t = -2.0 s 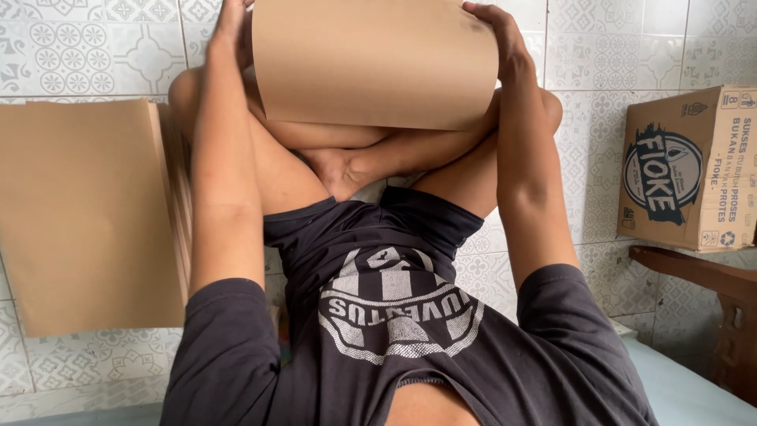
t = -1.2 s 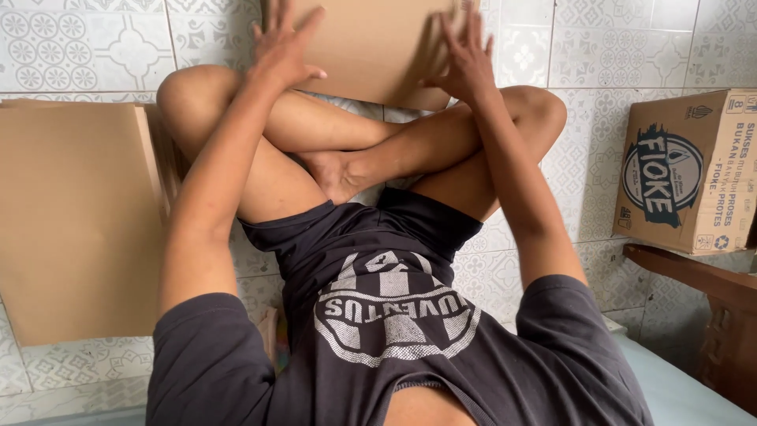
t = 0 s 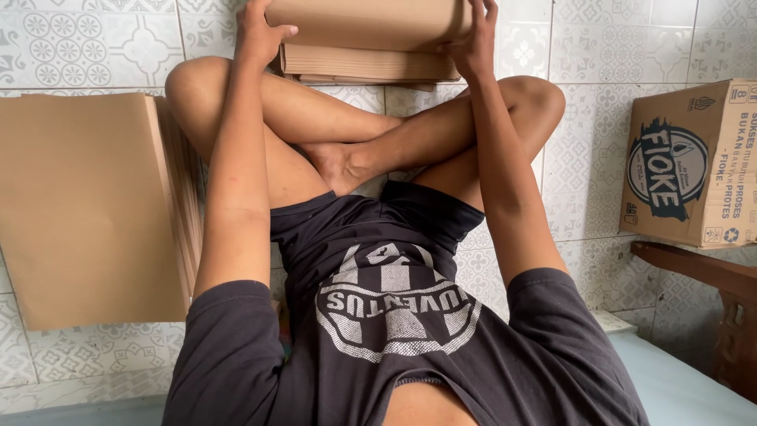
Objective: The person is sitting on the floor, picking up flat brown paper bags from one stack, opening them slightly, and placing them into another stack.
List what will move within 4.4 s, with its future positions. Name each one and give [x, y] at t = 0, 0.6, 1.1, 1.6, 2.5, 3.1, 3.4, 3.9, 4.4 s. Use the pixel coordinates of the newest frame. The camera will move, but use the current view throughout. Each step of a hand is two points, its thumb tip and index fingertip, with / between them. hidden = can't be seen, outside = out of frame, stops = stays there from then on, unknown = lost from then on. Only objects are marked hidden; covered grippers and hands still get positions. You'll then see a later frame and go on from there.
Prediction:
flat brown paper bag: [369, 19] [369, 16] [371, 22] [372, 25] [389, 19] [388, 18] [389, 20] [384, 20] [382, 22]
left hand: [289, 30]/outside [290, 22]/[285, 1] [298, 25]/[284, 10] [319, 35]/[314, 7] [319, 52]/[312, 33] [299, 40]/[296, 2] [302, 37]/[310, 15] [296, 43]/[296, 11] [292, 32]/[294, 9]
right hand: [439, 49]/outside [445, 32]/[453, 10] [442, 49]/[449, 14] [435, 53]/[450, 18] [350, 48]/[344, 29] [333, 46]/[329, 13] [325, 37]/[323, 15] [326, 40]/[323, 16] [328, 37]/[327, 4]

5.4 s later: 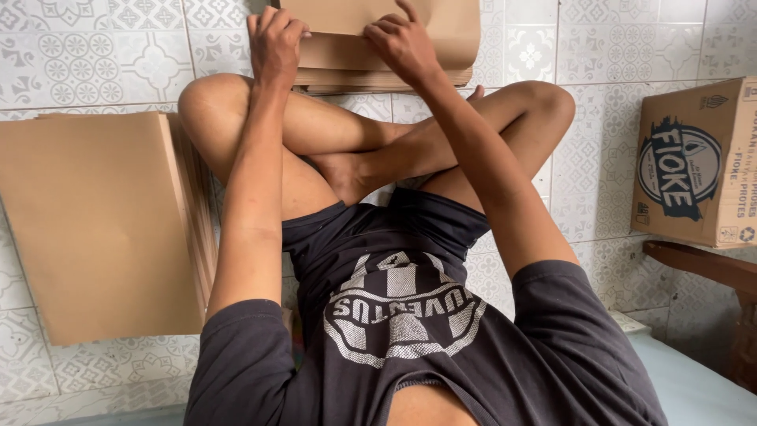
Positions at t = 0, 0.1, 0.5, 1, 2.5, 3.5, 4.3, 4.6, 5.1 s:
left hand: [305, 25]/[308, 30] [303, 25]/[307, 27] [303, 22]/[303, 26] [298, 22]/[300, 28] [350, 45]/[353, 34] [343, 58]/[351, 38] [390, 88]/[385, 52] [351, 68]/[316, 45] [285, 42]/[273, 52]
right hand: [366, 36]/[366, 33] [389, 32]/[389, 34] [400, 46]/[405, 14] [407, 33]/[410, 38] [374, 43]/[381, 34] [414, 63]/[399, 38] [402, 79]/[393, 50] [404, 74]/[395, 48] [393, 79]/[393, 41]

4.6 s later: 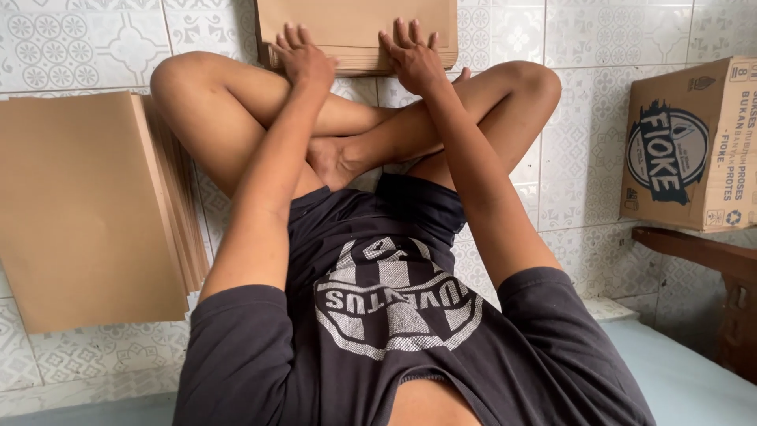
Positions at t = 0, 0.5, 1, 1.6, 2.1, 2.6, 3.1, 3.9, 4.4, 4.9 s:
flat brown paper bag: [357, 21] [355, 14] [366, 1] [364, 6] [386, 6] [382, 44] [368, 43] [288, 50] [112, 205] [129, 193]
left hand: [340, 57]/[303, 33] [271, 29]/[259, 40] [283, 28]/[283, 42] [269, 29]/[271, 33] [304, 30]/[304, 31] [257, 13]/outside [285, 14]/[307, 29] [225, 38]/[228, 39] unknown
right hand: [394, 62]/[384, 35] [383, 68]/[383, 28] [291, 67]/[291, 23] [429, 50]/[456, 19] [423, 28]/[420, 8] [456, 4]/outside [432, 38]/[434, 22] [368, 87]/[364, 90] [188, 211]/[175, 140] [190, 207]/[171, 142]

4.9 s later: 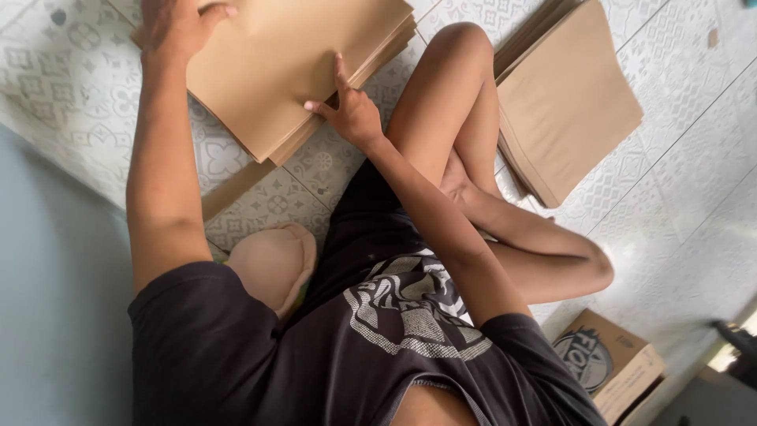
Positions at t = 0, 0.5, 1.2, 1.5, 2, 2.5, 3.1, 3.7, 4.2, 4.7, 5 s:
flat brown paper bag: [290, 57] [291, 18] outside stops
flat brown paper bag: [568, 101] [568, 101] [572, 75] [554, 69] [546, 71] [554, 67] [550, 74] [553, 73] [561, 59] [574, 65] [582, 78]
left hand: [229, 9]/outside outside [496, 55]/[491, 43] [488, 44]/[477, 35] [490, 45]/[490, 15] [499, 40]/[496, 32] [495, 40]/[486, 34] [490, 40]/[483, 38] [479, 41]/[469, 26] [508, 15]/[502, 12] [535, 10]/[527, 7]
right hand: [305, 107]/[343, 54] [471, 84]/[472, 56] [575, 144]/[587, 154] [565, 133]/[570, 145] [558, 135]/[586, 129] [560, 133]/[579, 133] [568, 136]/[573, 138] [577, 143]/[575, 132] [559, 142]/[582, 144] [594, 138]/[604, 124] [617, 145]/[626, 129]

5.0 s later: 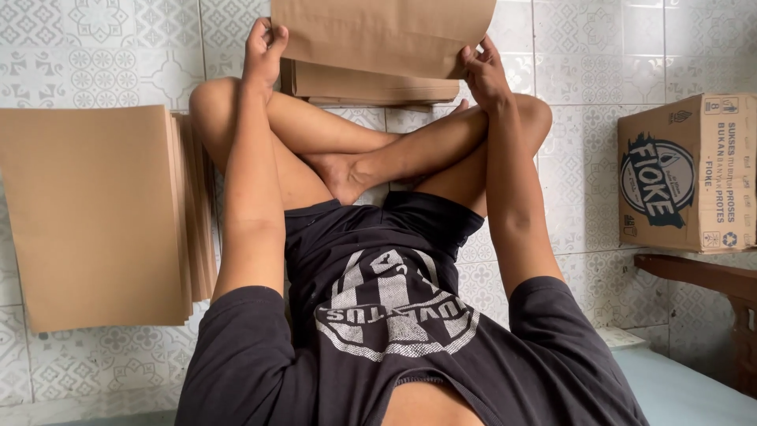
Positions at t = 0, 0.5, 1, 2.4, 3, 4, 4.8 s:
flat brown paper bag: [378, 31] [382, 51] [376, 61] [379, 73] [373, 73] [371, 63] [362, 48]
left hand: [287, 29]/[283, 30] [299, 66]/[285, 30] [307, 57]/[271, 18] [315, 77]/[311, 47] [312, 65]/[310, 57] [317, 70]/[309, 61] [303, 75]/[300, 40]
right hand: [462, 49]/[462, 26] [457, 60]/[472, 36] [452, 66]/[456, 39] [445, 89]/[445, 51] [439, 76]/[441, 57] [349, 72]/[344, 54] [419, 49]/[452, 28]

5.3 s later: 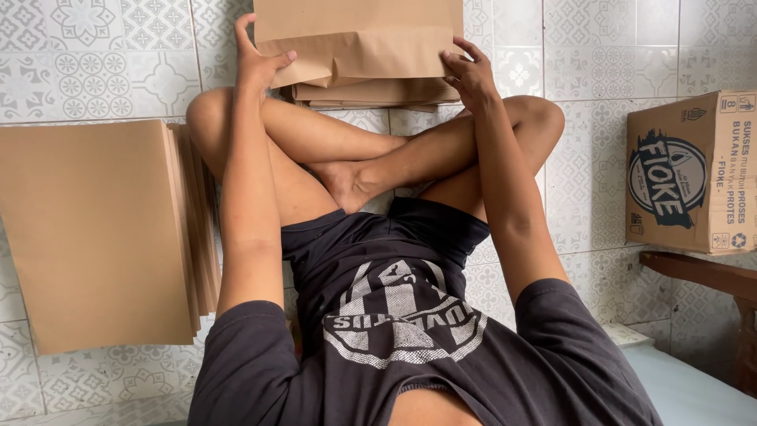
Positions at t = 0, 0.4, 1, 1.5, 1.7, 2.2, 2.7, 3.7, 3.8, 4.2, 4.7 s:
flat brown paper bag: [360, 33] [360, 26] [376, 21] [371, 27] [371, 32] [369, 35] [367, 42] [367, 56] [366, 56] [370, 60] [372, 59]
left hand: [290, 62]/[258, 17] [297, 64]/[252, 0] [297, 56]/outside [301, 59]/[290, 7] [301, 55]/[289, 9] [290, 41]/[289, 40] [294, 45]/[300, 46] [302, 58]/[286, 30] [300, 56]/[284, 33] [298, 54]/[283, 48] [292, 57]/[277, 45]
right hand: [446, 53]/[453, 39] [443, 59]/[443, 57] [443, 63]/[454, 40] [450, 56]/[466, 7] [447, 59]/[455, 28] [440, 55]/[446, 51] [428, 68]/[432, 49] [434, 62]/[437, 31] [434, 62]/[437, 39] [434, 64]/[436, 44] [456, 62]/[449, 40]

